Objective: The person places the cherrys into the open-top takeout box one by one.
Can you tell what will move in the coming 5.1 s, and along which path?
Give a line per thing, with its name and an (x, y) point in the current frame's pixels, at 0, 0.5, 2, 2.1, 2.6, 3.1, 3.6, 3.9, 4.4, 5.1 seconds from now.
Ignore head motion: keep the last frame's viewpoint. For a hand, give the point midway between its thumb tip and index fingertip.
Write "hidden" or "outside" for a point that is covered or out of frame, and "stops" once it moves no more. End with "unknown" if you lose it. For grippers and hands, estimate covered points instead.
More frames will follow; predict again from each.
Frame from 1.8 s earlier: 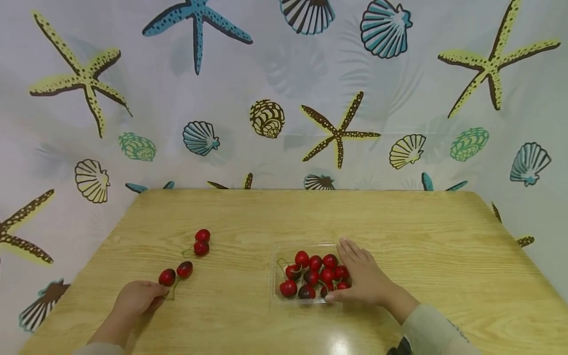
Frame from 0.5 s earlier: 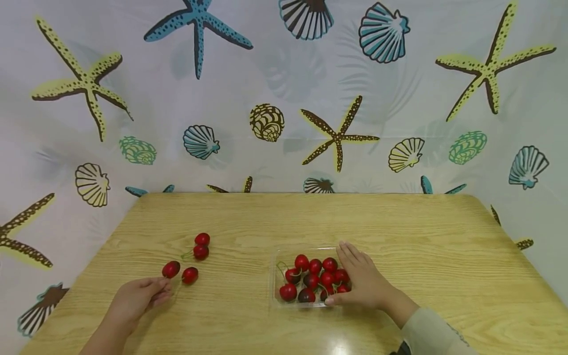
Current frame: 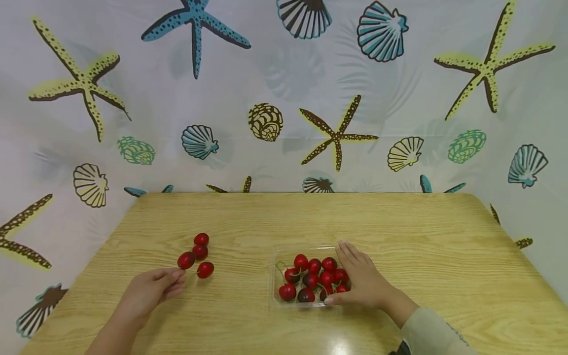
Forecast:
pair of red cherries on joined stems: (195, 265) (215, 258) (284, 261) (288, 263) (305, 270) (313, 276) (315, 278) (314, 278) (307, 281) (307, 284)
left hand: (178, 262) (195, 255) (257, 254) (261, 256) (277, 261) (285, 266) (283, 268) (281, 268) (276, 264) (255, 252)

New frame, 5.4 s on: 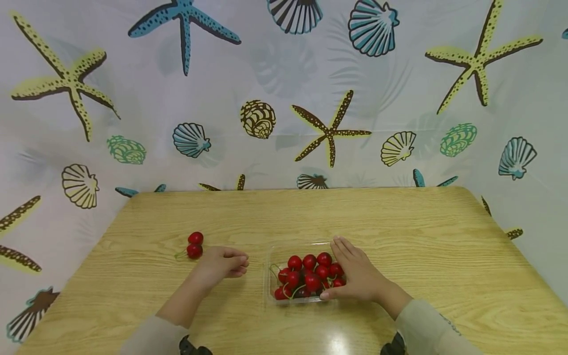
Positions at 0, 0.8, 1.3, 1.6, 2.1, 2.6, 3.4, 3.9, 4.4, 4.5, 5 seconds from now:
pair of red cherries on joined stems: (195, 246) (195, 246) (195, 246) (195, 246) (195, 246) (195, 246) (197, 249) (203, 249) (221, 241) (225, 240) (247, 240)
left hand: (235, 248) (194, 257) (181, 258) (178, 260) (177, 255) (176, 247) (177, 245) (182, 238) (196, 227) (200, 226) (221, 224)

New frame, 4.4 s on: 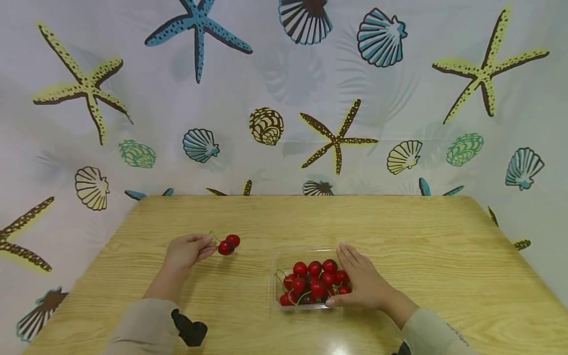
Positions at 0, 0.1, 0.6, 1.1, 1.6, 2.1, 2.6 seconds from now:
pair of red cherries on joined stems: (229, 245) (233, 243) (255, 244) (276, 251) (291, 258) (307, 265) (313, 268)
left hand: (203, 231) (207, 229) (229, 228) (248, 232) (263, 237) (278, 242) (285, 243)

